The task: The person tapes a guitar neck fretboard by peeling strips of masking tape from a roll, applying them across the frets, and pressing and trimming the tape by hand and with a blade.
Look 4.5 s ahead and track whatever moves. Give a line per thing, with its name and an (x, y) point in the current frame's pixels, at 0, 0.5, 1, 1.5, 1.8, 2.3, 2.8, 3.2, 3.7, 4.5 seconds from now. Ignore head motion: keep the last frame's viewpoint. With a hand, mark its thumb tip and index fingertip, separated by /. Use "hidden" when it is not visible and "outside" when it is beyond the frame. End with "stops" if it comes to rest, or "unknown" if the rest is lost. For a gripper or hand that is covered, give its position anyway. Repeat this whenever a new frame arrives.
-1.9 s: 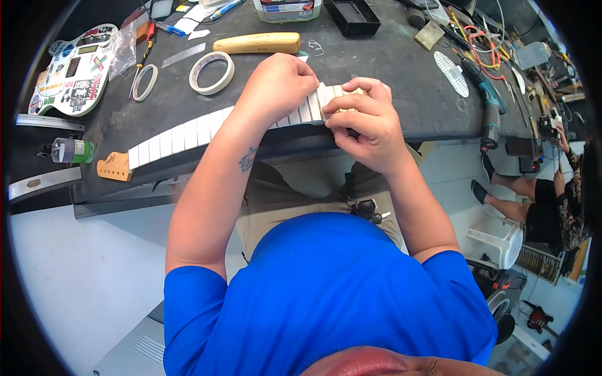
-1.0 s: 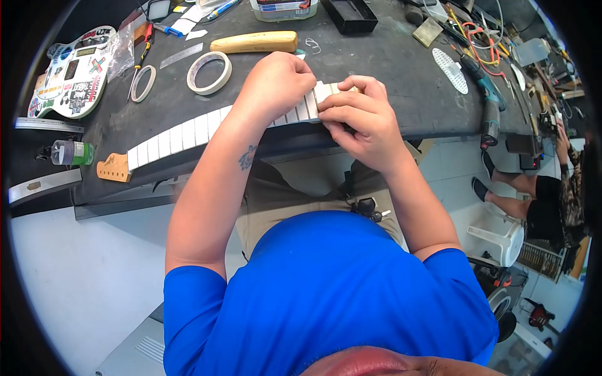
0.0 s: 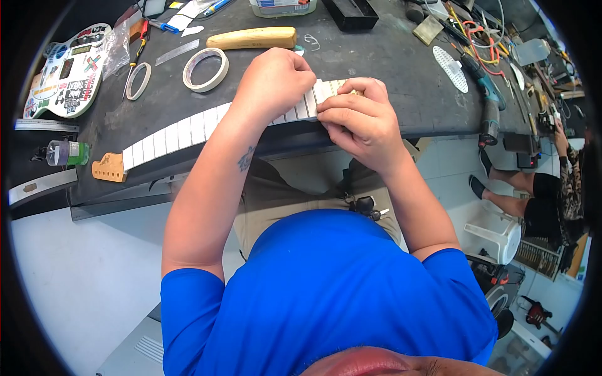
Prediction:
snap-off knife blade: (299, 53) (299, 53) (299, 53) (299, 53) (299, 53) (299, 53) (299, 53) (298, 63) (301, 61) (295, 96)
left hand: (305, 80)/(308, 82) (311, 80)/(305, 83) (309, 81)/(297, 81) (312, 132)/(318, 103) (316, 163)/(318, 117) (324, 143)/(319, 92) (320, 124)/(311, 83) (285, 72)/(273, 70) (284, 72)/(279, 65) (293, 86)/(289, 86)
right hand: (328, 122)/(326, 118) (330, 123)/(326, 119) (327, 124)/(320, 102) (379, 87)/(376, 63) (339, 121)/(346, 65) (336, 130)/(343, 66) (335, 131)/(342, 67) (340, 122)/(345, 65) (364, 105)/(362, 53) (357, 91)/(355, 68)

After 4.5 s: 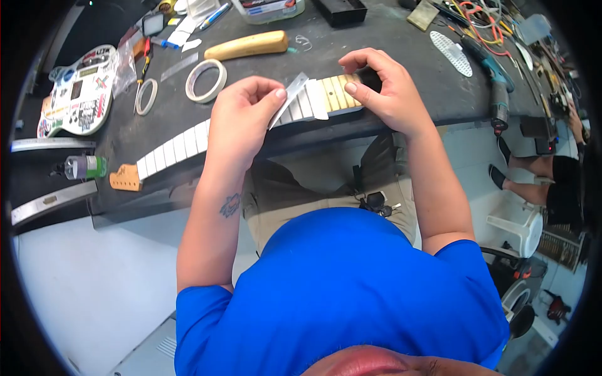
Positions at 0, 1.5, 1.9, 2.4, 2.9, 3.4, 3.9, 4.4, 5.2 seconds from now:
snap-off knife blade: (289, 98) (317, 123) (300, 74) (307, 80) stops
masking tape strip: (317, 100) (317, 100) (317, 100) (318, 96) (315, 55) (331, 31) (339, 22) (360, 46) (412, 97)
left hand: (283, 89)/(281, 88) (311, 138)/(308, 134) (288, 72)/(286, 67) (311, 110)/(308, 99) (312, 113)/(309, 97) (317, 114)/(305, 78) (318, 119)/(305, 81) (321, 118)/(307, 80) (255, 88)/(243, 58)
right hand: (347, 86)/(344, 63) (348, 90)/(344, 69) (349, 100)/(342, 77) (329, 101)/(331, 94) (317, 35)/(319, 37) (335, 24)/(338, 27) (344, 17)/(345, 22) (360, 31)/(361, 27) (417, 104)/(415, 92)

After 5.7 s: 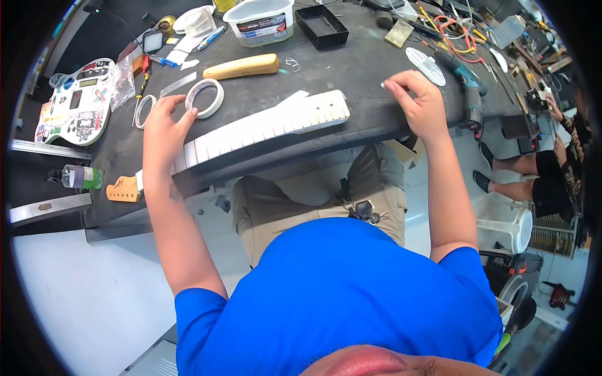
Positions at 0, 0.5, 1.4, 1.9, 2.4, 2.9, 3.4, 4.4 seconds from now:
wide masking tape roll: (204, 98) (205, 98) (204, 98) (222, 111) (230, 124) (237, 130) (219, 122) (202, 98)
masking tape strip: (384, 85) (289, 63) stops
masking tape strip: hidden hidden hidden hidden hidden hidden (259, 123) (303, 150)
left hand: (194, 113)/(184, 97) (203, 126)/(195, 107) (197, 118)/(194, 110) (230, 136)/(222, 124) (265, 153)/(246, 137) (260, 147)/(243, 130) (230, 142)/(230, 137) (212, 112)/(210, 103)
right hand: (386, 86)/(387, 83) (296, 62)/(294, 61) (347, 28)/(352, 35) (243, 118)/(242, 102) (264, 126)/(268, 120) (263, 124)/(268, 113) (279, 118)/(284, 115) (309, 136)/(308, 122)

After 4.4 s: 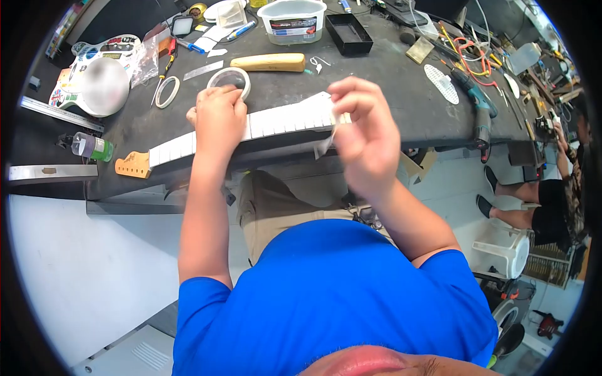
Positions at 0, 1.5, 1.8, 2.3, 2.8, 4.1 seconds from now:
masking tape strip: (326, 142) (332, 107) stops
left hand: (237, 100)/(236, 91) (323, 89)/(322, 95) (323, 93)/(322, 92) stops

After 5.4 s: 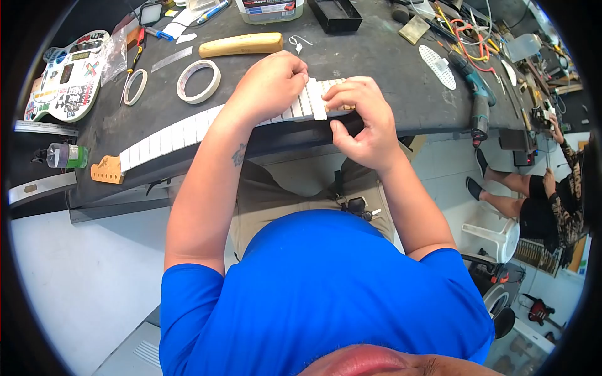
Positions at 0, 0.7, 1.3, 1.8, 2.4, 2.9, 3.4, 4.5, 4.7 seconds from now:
snap-off knife blade: hidden hidden (305, 79) (305, 79) (305, 79) (299, 77) (275, 62) (302, 94) (289, 84)
left hand: (302, 76)/(298, 74) (302, 97)/(312, 79) (307, 143)/(313, 111) (312, 118)/(310, 83) (274, 76)/(268, 72) (281, 79)/(271, 71) (253, 72)/(255, 66) (275, 98)/(282, 91) (279, 90)/(279, 85)
right hand: (328, 124)/(327, 109) (351, 117)/(346, 83) (350, 106)/(347, 82) (350, 104)/(346, 80) (352, 102)/(347, 80) (356, 94)/(350, 78) (355, 92)/(351, 78) (360, 88)/(352, 73) (358, 88)/(351, 74)

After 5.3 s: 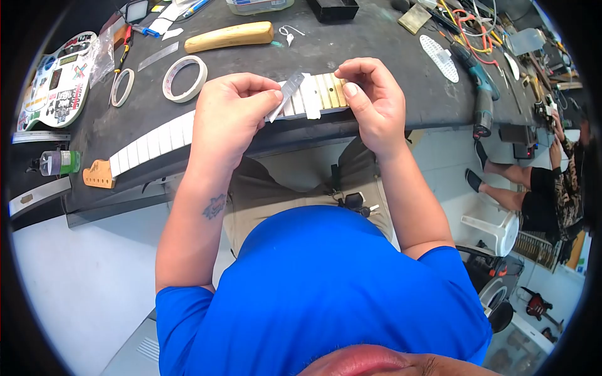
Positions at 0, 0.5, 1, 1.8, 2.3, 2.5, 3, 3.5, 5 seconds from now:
snap-off knife blade: (286, 95) (297, 100) (270, 75) (306, 120) (265, 58) (267, 57) (273, 53) hidden hidden
masking tape strip: (310, 98) (310, 98) (310, 98) (310, 98) (310, 98) (308, 94) (308, 61) (317, 33) (353, 135)
left hand: (279, 95)/(279, 91) (287, 113)/(284, 108) (251, 90)/(254, 85) (297, 143)/(296, 135) (253, 66)/(253, 62) (286, 82)/(288, 74) (303, 113)/(304, 103) (309, 101)/(301, 75) (310, 117)/(298, 79)
right hand: (344, 84)/(342, 71) (343, 83)/(341, 71) (338, 105)/(333, 90) (346, 109)/(339, 93) (330, 117)/(324, 102) (323, 114)/(322, 108) (309, 43)/(314, 44) (326, 23)/(326, 24) (360, 128)/(352, 119)

